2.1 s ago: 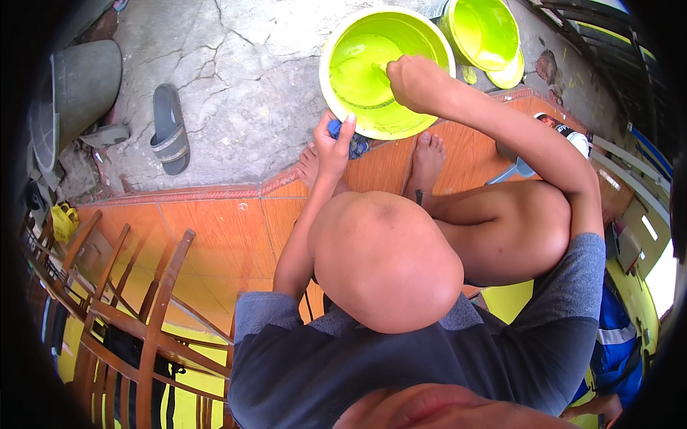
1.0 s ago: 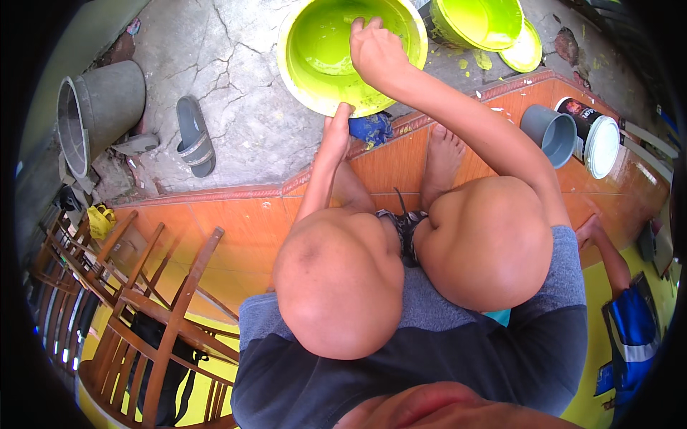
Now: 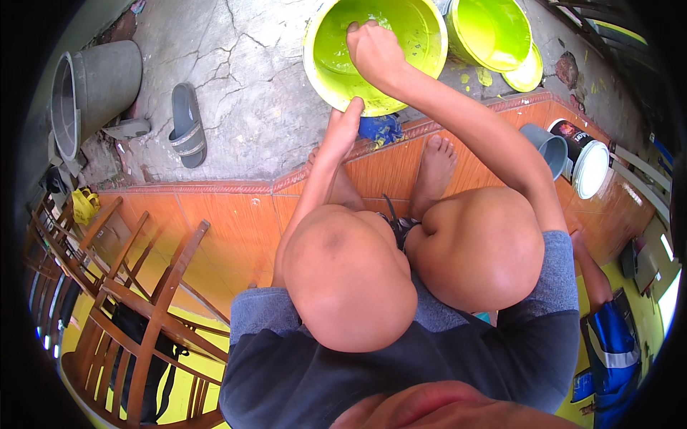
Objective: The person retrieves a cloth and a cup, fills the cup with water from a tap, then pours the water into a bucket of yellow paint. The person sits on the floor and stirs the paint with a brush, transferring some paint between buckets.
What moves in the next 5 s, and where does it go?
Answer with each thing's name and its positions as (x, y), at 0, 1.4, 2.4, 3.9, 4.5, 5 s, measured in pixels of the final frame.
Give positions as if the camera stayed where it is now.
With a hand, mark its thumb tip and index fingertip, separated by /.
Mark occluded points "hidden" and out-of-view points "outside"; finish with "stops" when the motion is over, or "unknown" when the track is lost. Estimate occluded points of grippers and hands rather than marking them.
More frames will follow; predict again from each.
paint-covered brush: (360, 27) (357, 49) (347, 40) (357, 27) (360, 61) (338, 25)
paint-stained blue cloth: (379, 129) (354, 134) (340, 144) (351, 139) (352, 133) (353, 133)
left hand: (359, 100)/(362, 87) (344, 92)/(358, 97) (345, 145)/(342, 136) (332, 90)/(335, 88) (330, 92)/(344, 88) (333, 92)/(346, 88)
right hand: (357, 44)/(359, 40) (381, 51)/(380, 50) (363, 42)/(369, 43) (379, 29)/(383, 31) (378, 66)/(379, 65) (356, 32)/(360, 31)

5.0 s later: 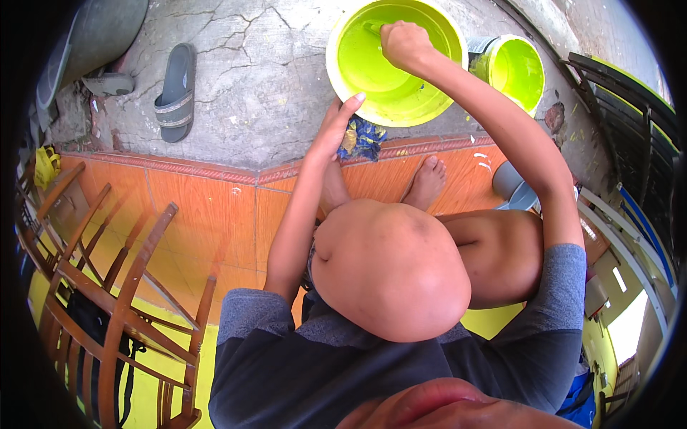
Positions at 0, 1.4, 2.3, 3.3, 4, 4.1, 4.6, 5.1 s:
paint-covered brush: (374, 29) (434, 67) (443, 55) (478, 63) (454, 62) (454, 67) (478, 77) (500, 79)
paint-stained blue cloth: (363, 139) (373, 145) (334, 122) (331, 103) stops
left hand: (359, 96)/(361, 93) (368, 97)/(371, 106) (350, 74)/(344, 70) (345, 52)/(342, 43) (346, 48)/(342, 39) (346, 49)/(341, 39) (345, 49)/(336, 37) (350, 52)/(338, 45)
right hand: (391, 41)/(392, 42) (477, 89)/(463, 72) (487, 72)/(466, 53) (522, 77)/(501, 57) (487, 71)/(482, 75) (484, 74)/(489, 88) (509, 86)/(513, 101) (531, 92)/(530, 110)

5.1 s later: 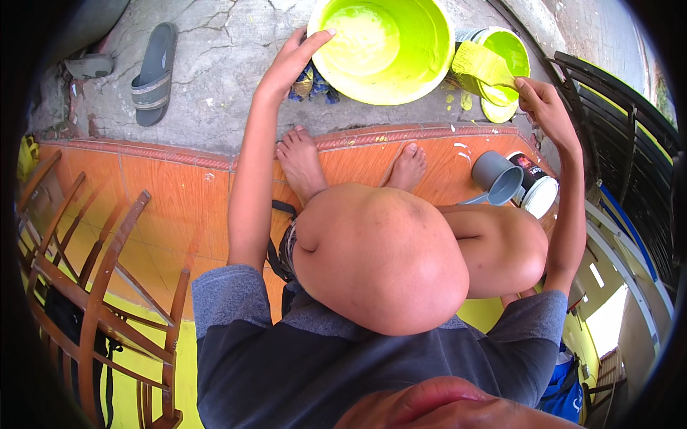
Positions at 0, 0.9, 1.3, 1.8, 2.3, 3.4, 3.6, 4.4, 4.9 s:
large white bucket of yellow-green paint: (381, 44) (384, 45) (383, 40) (385, 41) (382, 39) hidden hidden hidden outside
paint-covered brush: (486, 68) (454, 81) (401, 38) (348, 36) (381, 44) hidden hidden hidden outside
paint-stained blue cloth: (312, 85) (321, 89) (321, 88) (326, 92) (327, 99) hidden hidden outside outside
left hand: (335, 31)/(322, 26) (334, 30)/(325, 32) (337, 32)/(318, 33) (340, 50)/(330, 37) (332, 60)/(331, 42) unknown
right hand: (518, 81)/(515, 99) (493, 111)/(478, 88) (428, 53)/(432, 55) (364, 48)/(363, 46) (405, 52)/(407, 53) unknown

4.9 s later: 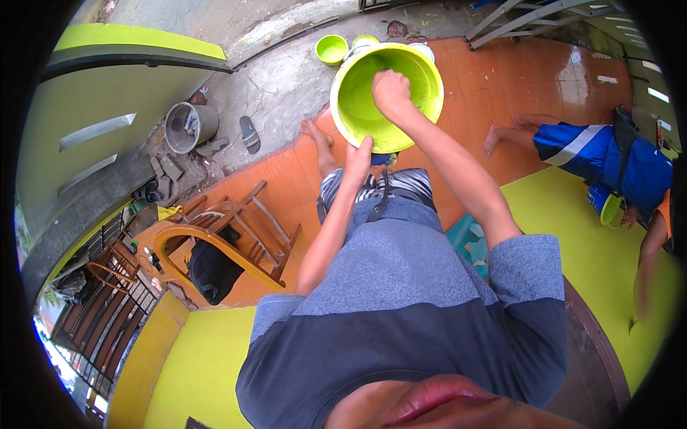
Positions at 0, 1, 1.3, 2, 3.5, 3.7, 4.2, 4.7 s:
large white bucket of yellow-green paint: (386, 98) (444, 105) (447, 104) (426, 100) (492, 114) (500, 122) (476, 128) (418, 151)
paint-covered brush: (381, 71) (424, 86) (431, 92) (401, 100) (472, 97) (489, 98) (458, 128) (435, 154)
paint-stained blue cloth: (383, 159) (409, 154) (406, 148) (382, 140) (473, 160) (484, 167) (464, 176) (425, 204)
left hand: (370, 136)/(373, 124) (411, 126)/(414, 119) (412, 123)/(416, 116) (391, 114)/(395, 104) (472, 136)/(470, 129) (481, 143)/(478, 135) (458, 153)/(455, 141) (411, 187)/(404, 172)
right hand: (381, 83)/(382, 84) (423, 97)/(421, 96) (434, 106)/(434, 105) (404, 105)/(403, 109) (473, 107)/(471, 108) (491, 109)/(489, 110) (463, 137)/(461, 137) (459, 164)/(450, 154)

